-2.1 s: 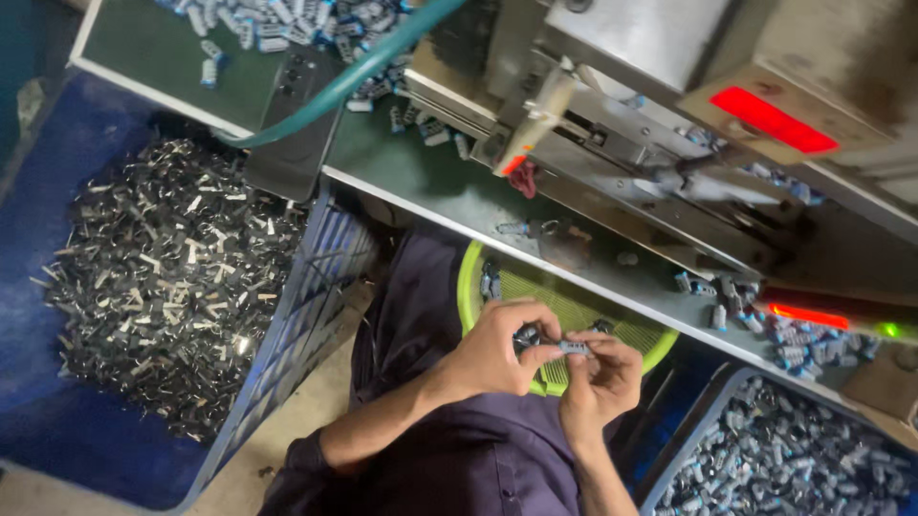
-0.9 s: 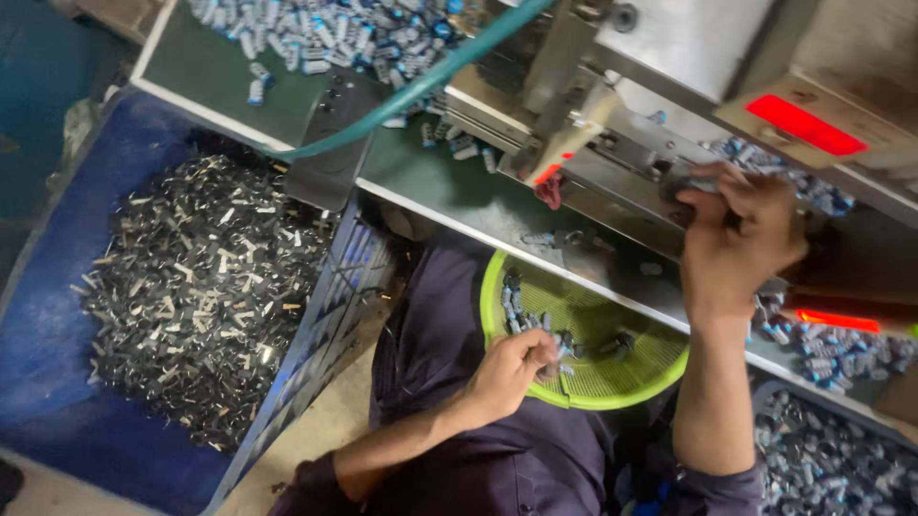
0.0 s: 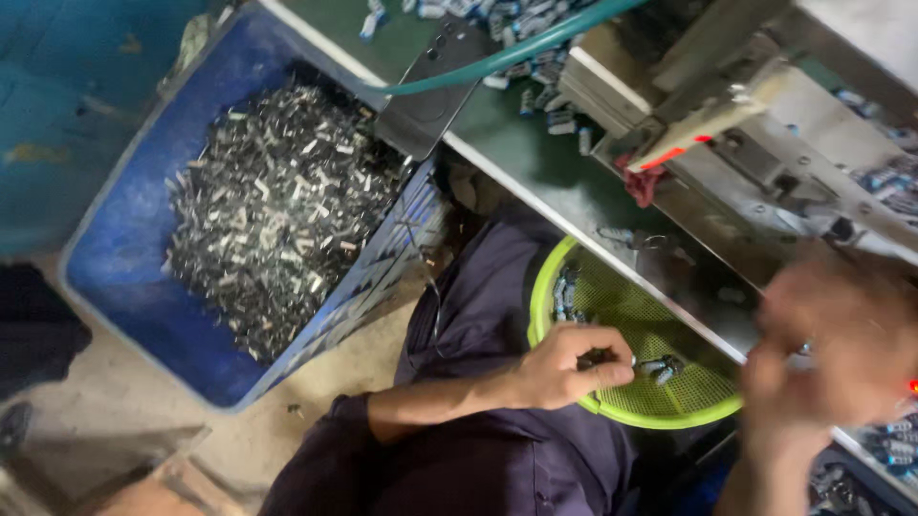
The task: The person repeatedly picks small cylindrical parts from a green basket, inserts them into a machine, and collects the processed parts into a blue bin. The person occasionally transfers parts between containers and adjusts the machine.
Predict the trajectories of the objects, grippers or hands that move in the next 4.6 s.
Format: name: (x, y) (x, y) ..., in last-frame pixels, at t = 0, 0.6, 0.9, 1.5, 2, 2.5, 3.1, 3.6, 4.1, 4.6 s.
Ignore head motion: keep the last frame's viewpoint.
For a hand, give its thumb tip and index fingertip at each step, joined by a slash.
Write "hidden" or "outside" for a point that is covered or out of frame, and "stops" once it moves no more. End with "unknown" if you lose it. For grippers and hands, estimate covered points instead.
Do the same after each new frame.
grey lock cylinder with blue cap: (628, 361) (643, 353) (624, 353) (827, 227) (807, 225) hidden hidden hidden hidden hidden
grey lock cylinder with blue cap: hidden hidden hidden hidden hidden (620, 360) (651, 361) (870, 237) (837, 227) hidden
grey lock cylinder with blue cap: hidden hidden hidden hidden hidden hidden hidden hidden (620, 355) (645, 374)
left hand: (628, 374)/(629, 368) (619, 355)/(628, 338) (572, 384)/(600, 365) (590, 357)/(586, 345) (591, 369)/(592, 359) (611, 361)/(613, 338) (587, 357)/(599, 352) (600, 373)/(597, 366) (611, 365)/(602, 363) (610, 366)/(621, 356)
right hand: (765, 303)/(769, 291) (642, 354)/(648, 350) (632, 347)/(649, 352) (853, 230)/(870, 241) (721, 379)/(720, 356) (626, 371)/(630, 371) (648, 358)/(673, 371) (867, 240)/(901, 251) (663, 368)/(690, 342) (639, 384)/(663, 379)

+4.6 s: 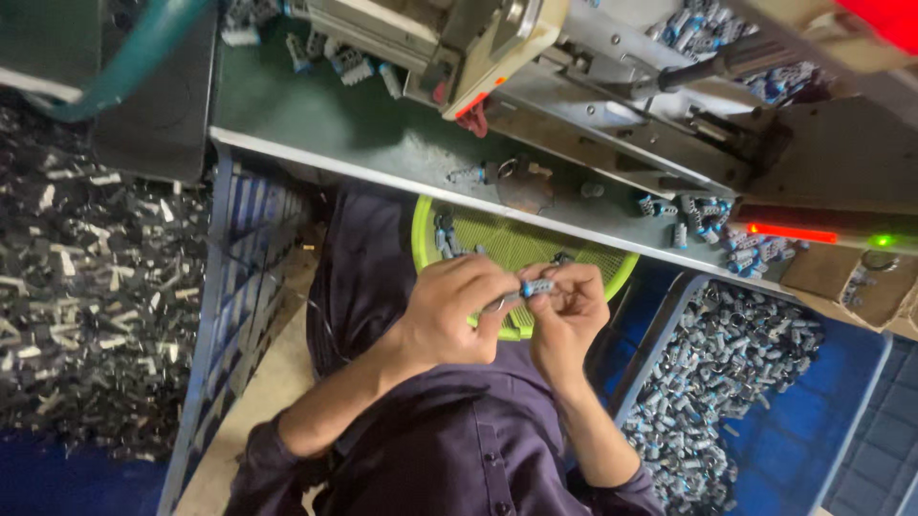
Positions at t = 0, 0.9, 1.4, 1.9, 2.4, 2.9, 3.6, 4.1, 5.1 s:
grey lock cylinder with blue cap: (535, 288) (646, 94) (618, 96) hidden hidden hidden hidden hidden hidden
grey lock cylinder with blue cap: hidden hidden hidden (494, 303) (498, 298) (502, 308) (542, 264) (626, 93) hidden
grey lock cylinder with blue cap: hidden hidden hidden hidden hidden hidden hidden (473, 299) (493, 296)
black-headed keys on a ring: hidden hidden hidden (493, 320) (483, 292) (486, 317) (448, 295) hidden hidden
left hand: (502, 298)/(508, 287) (479, 295)/(491, 279) (487, 280)/(488, 275) (494, 307)/(493, 304) (501, 308)/(494, 280) (479, 305)/(499, 300) (453, 294)/(464, 280) (453, 308)/(451, 308) (484, 305)/(478, 292)
right hand: (534, 296)/(552, 281) (651, 91)/(663, 90) (608, 235)/(608, 225) (503, 310)/(515, 292) (501, 303)/(509, 292) (498, 316)/(515, 303) (546, 269)/(574, 265) (647, 113)/(640, 85) (490, 300)/(515, 289)

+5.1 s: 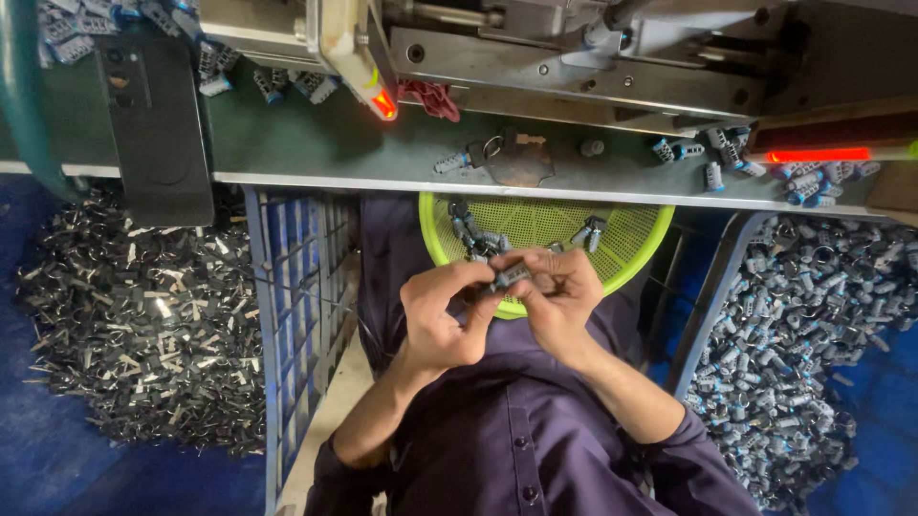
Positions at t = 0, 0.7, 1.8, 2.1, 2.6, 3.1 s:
grey lock cylinder with blue cap: (512, 275) (739, 109) (606, 28) (673, 143) (638, 50) hidden
left hand: (499, 287)/(490, 276) (388, 270)/(463, 289) (485, 257)/(495, 244) (483, 256)/(490, 248) (492, 259)/(496, 256) (551, 260)/(539, 253)
right hand: (514, 279)/(537, 263) (753, 98)/(775, 78) (605, 21)/(628, 14) (665, 166)/(690, 121) (622, 48)/(661, 39) (624, 97)/(611, 96)

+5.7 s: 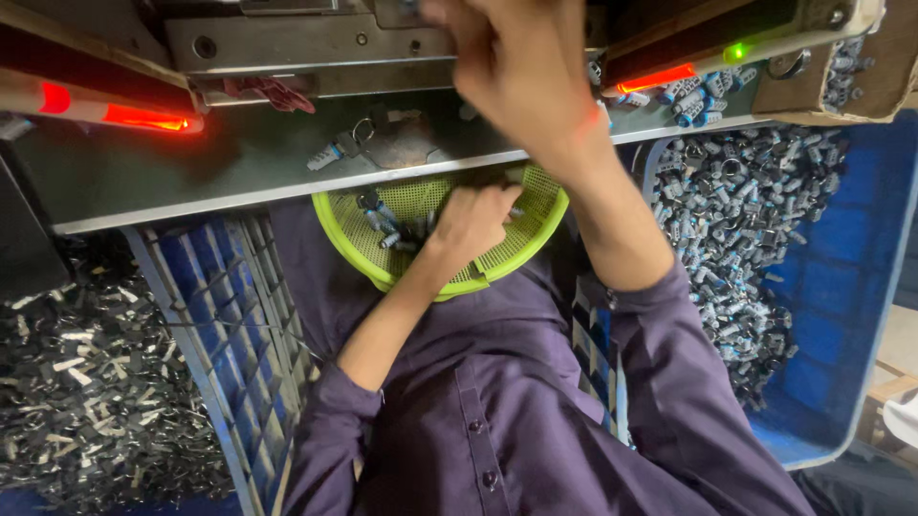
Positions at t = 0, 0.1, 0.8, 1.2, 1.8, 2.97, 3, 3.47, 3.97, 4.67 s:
grey lock cylinder with blue cap: (512, 212) (503, 217) (471, 232) (492, 218) (469, 1) hidden hidden hidden hidden hidden
grey lock cylinder with blue cap: hidden hidden hidden hidden (440, 248) (438, 241) (442, 237) (487, 47) hidden hidden
left hand: (512, 208)/(524, 184) (502, 222)/(497, 204) (452, 246)/(441, 234) (422, 260)/(410, 249) (427, 266)/(416, 257) (413, 260)/(408, 248) (410, 272)/(408, 259) (412, 248)/(409, 239) (389, 211)/(388, 200) (418, 254)/(404, 235)
right hand: (482, 62)/(442, 27) (484, 143)/(464, 119) (479, 240)/(499, 221) (491, 219)/(503, 203) (492, 2)/outside (446, 236)/(467, 219) (450, 229)/(470, 211) (486, 52)/(511, 47) unknown

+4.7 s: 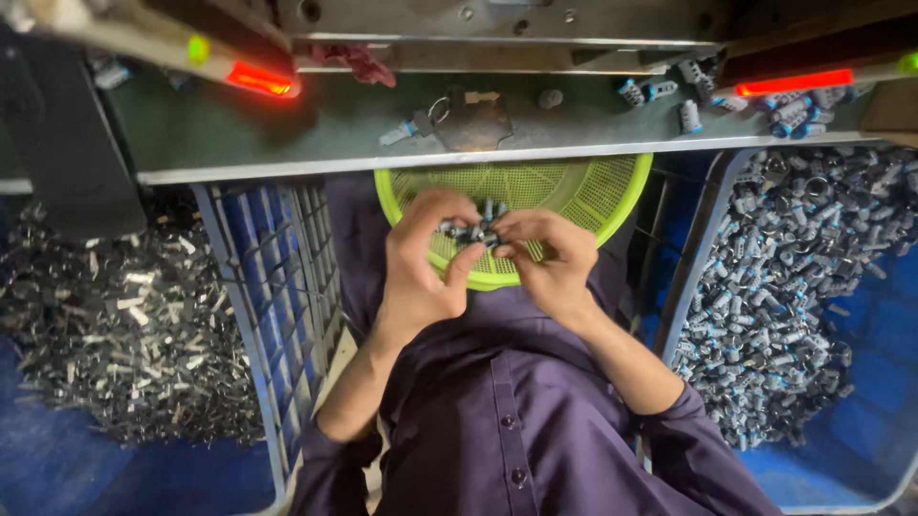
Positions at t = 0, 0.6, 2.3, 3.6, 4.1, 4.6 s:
grey lock cylinder with blue cap: (491, 238) (503, 247) outside hidden hidden hidden
left hand: (476, 242)/(464, 221) (486, 258)/(478, 242) (436, 262)/(447, 273) (477, 235)/(469, 228) (506, 232)/(499, 220) (511, 244)/(502, 225)
right hand: (498, 241)/(508, 228) (509, 244)/(535, 237) (544, 135)/(545, 117) (579, 27)/(590, 36) (576, 24)/(562, 19) (537, 236)/(526, 222)

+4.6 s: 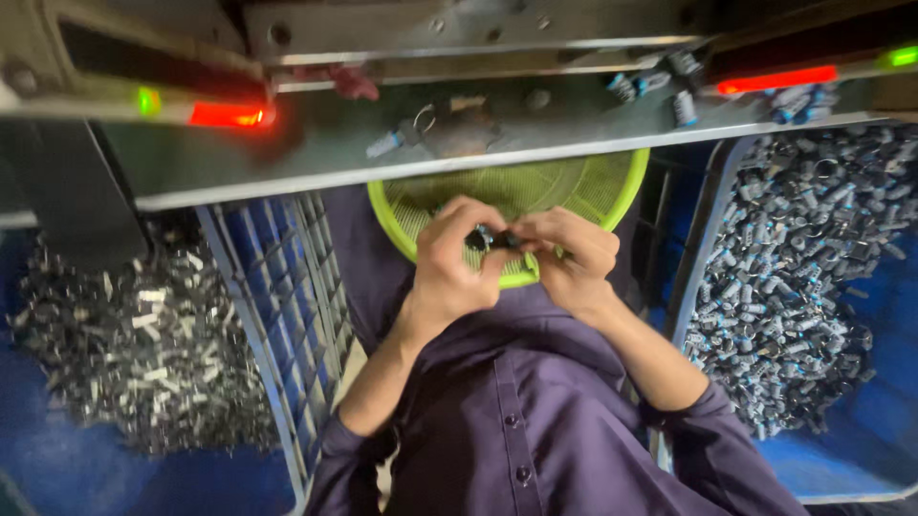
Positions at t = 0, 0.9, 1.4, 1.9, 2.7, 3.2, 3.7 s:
grey lock cylinder with blue cap: (514, 239) (557, 15) hidden hidden hidden hidden hidden
grey lock cylinder with blue cap: hidden hidden hidden (482, 251) (571, 131) hidden hidden
black-headed keys on a ring: (483, 238) (461, 281) hidden hidden hidden hidden hidden
left hand: (508, 245)/(498, 227) (439, 250)/(468, 256) (422, 267)/(465, 263) (474, 257)/(463, 244) (395, 322)/(408, 330) (451, 226)/(456, 221) (465, 243)/(463, 239)
right hand: (535, 235)/(522, 223) (578, 30)/(588, 31) (573, 3)/outside (496, 247)/(501, 233) (599, 113)/(626, 110) unknown

